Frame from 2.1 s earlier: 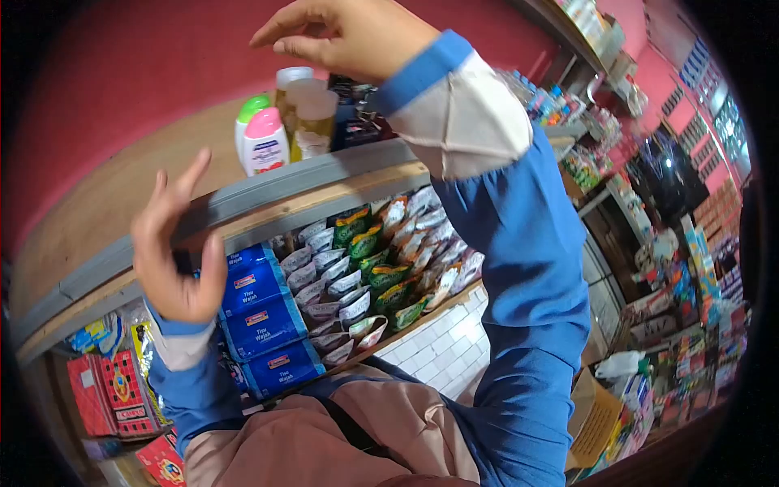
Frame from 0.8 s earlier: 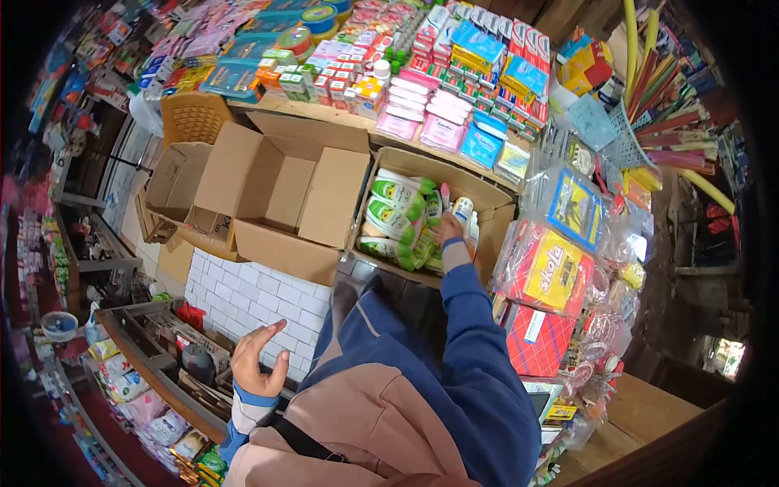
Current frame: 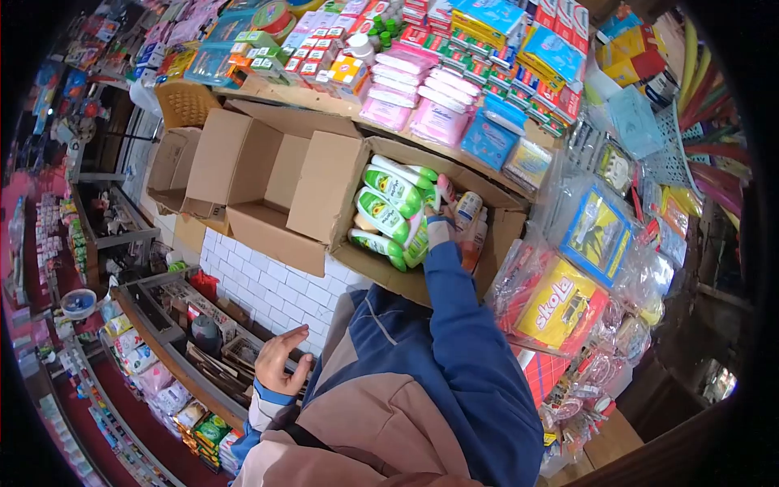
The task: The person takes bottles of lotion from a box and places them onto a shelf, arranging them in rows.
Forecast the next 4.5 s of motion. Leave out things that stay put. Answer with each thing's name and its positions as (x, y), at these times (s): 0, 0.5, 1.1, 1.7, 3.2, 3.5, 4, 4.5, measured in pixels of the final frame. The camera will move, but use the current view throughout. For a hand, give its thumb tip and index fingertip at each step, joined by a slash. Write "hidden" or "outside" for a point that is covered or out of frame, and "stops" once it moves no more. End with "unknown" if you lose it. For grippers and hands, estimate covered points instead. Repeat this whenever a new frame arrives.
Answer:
small white bottle with green cap: (431, 201) (326, 304) (272, 340) (265, 335) outside outside stops
small white bottle with pink cap: (447, 189) (447, 189) (441, 185) (442, 199) outside outside outside outside
left hand: (307, 355)/(303, 336) (319, 324)/(310, 283) (273, 351)/(266, 337) (262, 346)/(264, 328) outside outside outside outside
right hand: (430, 206)/(436, 205) (343, 317)/(328, 297) (435, 185)/(442, 178) (454, 203)/(466, 186) outside outside outside outside

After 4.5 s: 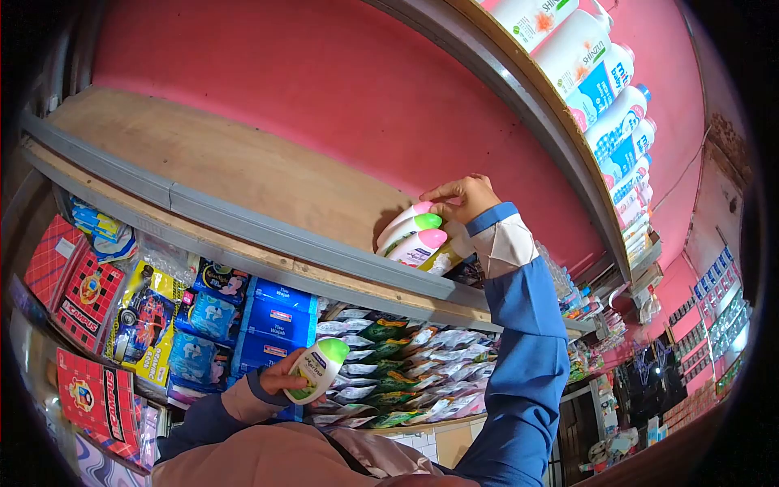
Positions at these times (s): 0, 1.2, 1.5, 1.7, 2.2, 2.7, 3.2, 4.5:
small white bottle with green cap: (316, 370) (440, 155) (408, 195) (401, 202) (399, 207) (399, 207) (434, 205) hidden
left hand: (300, 383)/(321, 351) (325, 369)/(336, 328) (312, 367)/(324, 338) (311, 364)/(327, 344) (311, 365)/(330, 352) (310, 366)/(328, 355) (341, 394)/(359, 383) unknown
right hand: (431, 209)/(427, 196) (480, 159)/(484, 138) (435, 189)/(433, 175) (429, 197)/(426, 186) (431, 199)/(424, 191) (428, 198)/(423, 191) (510, 231)/(507, 219) unknown

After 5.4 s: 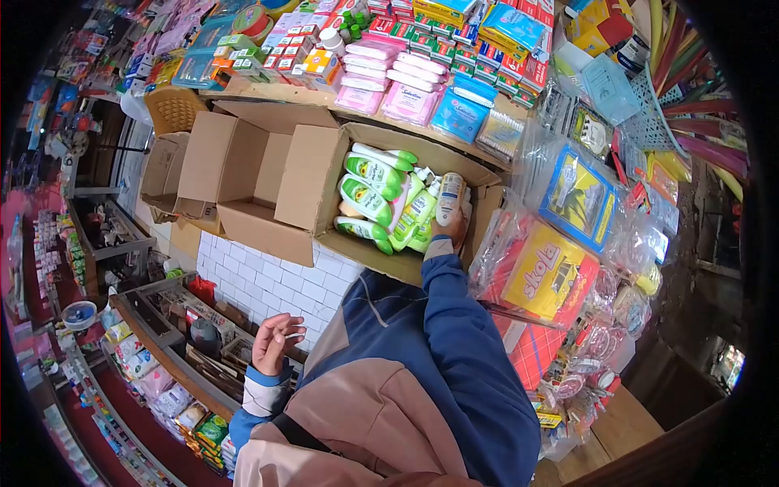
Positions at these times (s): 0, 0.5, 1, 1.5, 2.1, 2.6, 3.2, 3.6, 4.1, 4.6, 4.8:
pink-capped Vaseline lotion bottle: hidden hidden hidden (302, 257) (250, 364) outside outside outside stops
white and yellow Ervia lotion bottle: (449, 198) (459, 206) (447, 211) (324, 231) (223, 327) (191, 414) (191, 472) (192, 474) (195, 477) (187, 484) outside
left hand: (278, 336)/(285, 315) (283, 342)/(290, 320) (286, 347)/(293, 326) (289, 336)/(243, 300) (234, 367)/(221, 357) outside outside outside outside outside outside
right hand: (434, 220)/(457, 205) (438, 215)/(451, 210) (428, 222)/(428, 216) (336, 283)/(329, 239) (257, 354)/(237, 324) (200, 413)/(197, 404) (185, 470)/(188, 466) (183, 470)/(188, 466) (187, 473)/(190, 470) (183, 480)/(176, 477) outside

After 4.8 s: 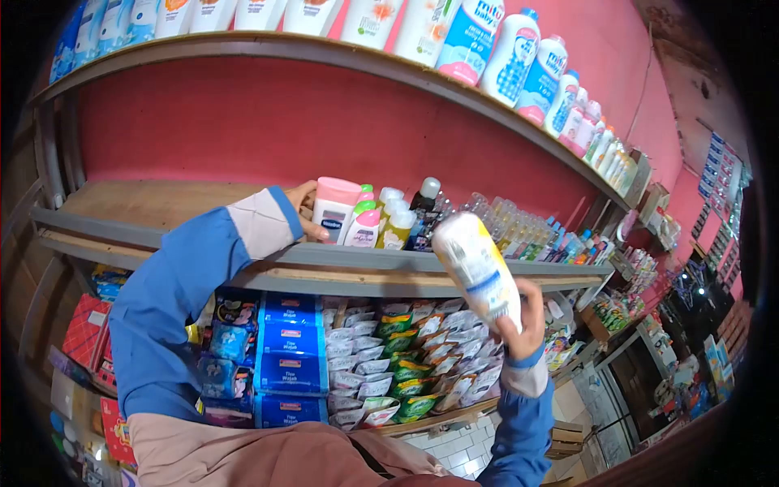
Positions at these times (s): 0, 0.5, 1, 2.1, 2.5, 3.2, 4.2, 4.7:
white and yellow Ervia lotion bottle: (477, 270) (350, 136) (340, 148) (332, 190) (334, 176) stops
left hand: (329, 236)/(333, 191) (297, 111)/(313, 122) (313, 164)/(305, 152) (299, 215)/(313, 192) (312, 316)/(337, 286) unknown
right hand: (497, 320)/(510, 285) (380, 141)/(367, 108) (358, 119)/(356, 107) (345, 156)/(337, 136) (444, 241)/(442, 219) unknown

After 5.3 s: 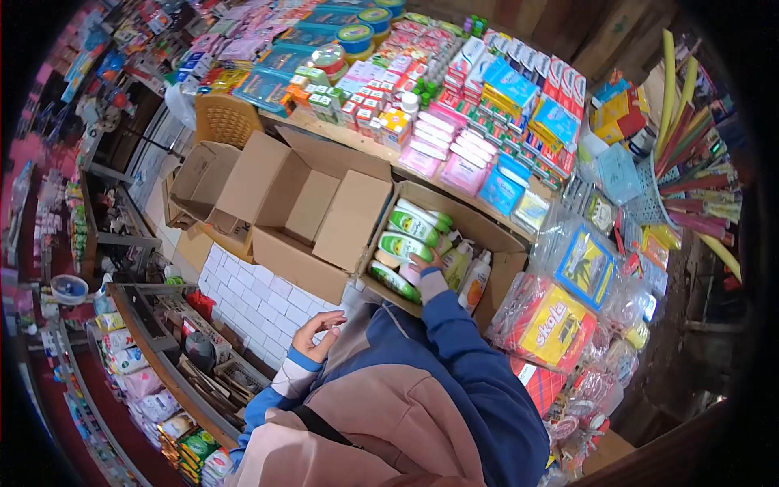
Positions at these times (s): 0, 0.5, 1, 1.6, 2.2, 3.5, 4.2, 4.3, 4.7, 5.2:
green-capped Marina lotion bottle: (405, 248) (317, 309) (193, 441) outside outside stops
green-capped Marina lotion bottle: (413, 225) (296, 308) (195, 446) outside outside hidden hidden hidden hidden hidden
left hand: (336, 331)/(341, 314) (266, 340)/(259, 304) (201, 454)/(215, 422) outside outside unknown
right hand: (409, 255)/(422, 245) (340, 308)/(320, 279) (181, 440)/(174, 431) unknown

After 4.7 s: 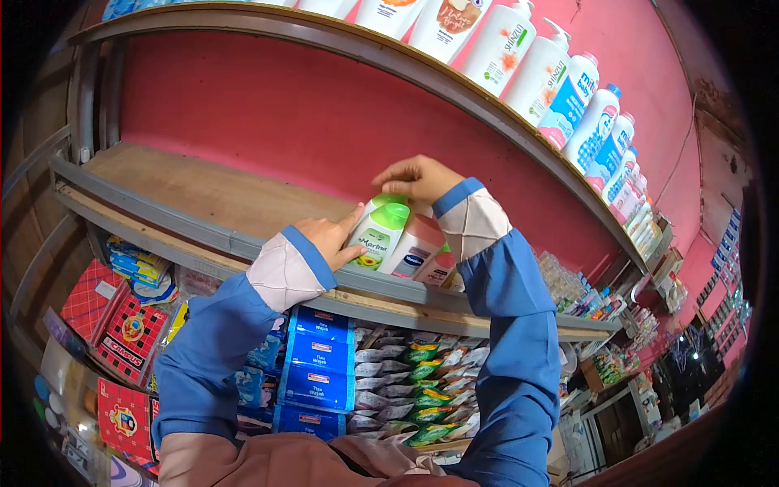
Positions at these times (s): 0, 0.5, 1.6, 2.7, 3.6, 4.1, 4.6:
green-capped Marina lotion bottle: hidden hidden hidden hidden outside (470, 392) (405, 183)
green-capped Marina lotion bottle: hidden hidden hidden hidden outside (348, 359) (270, 352)
left hand: (361, 247)/(357, 205) (384, 322)/(399, 268) unknown
right hand: (384, 191)/(375, 186) (499, 253)/(496, 233) unknown

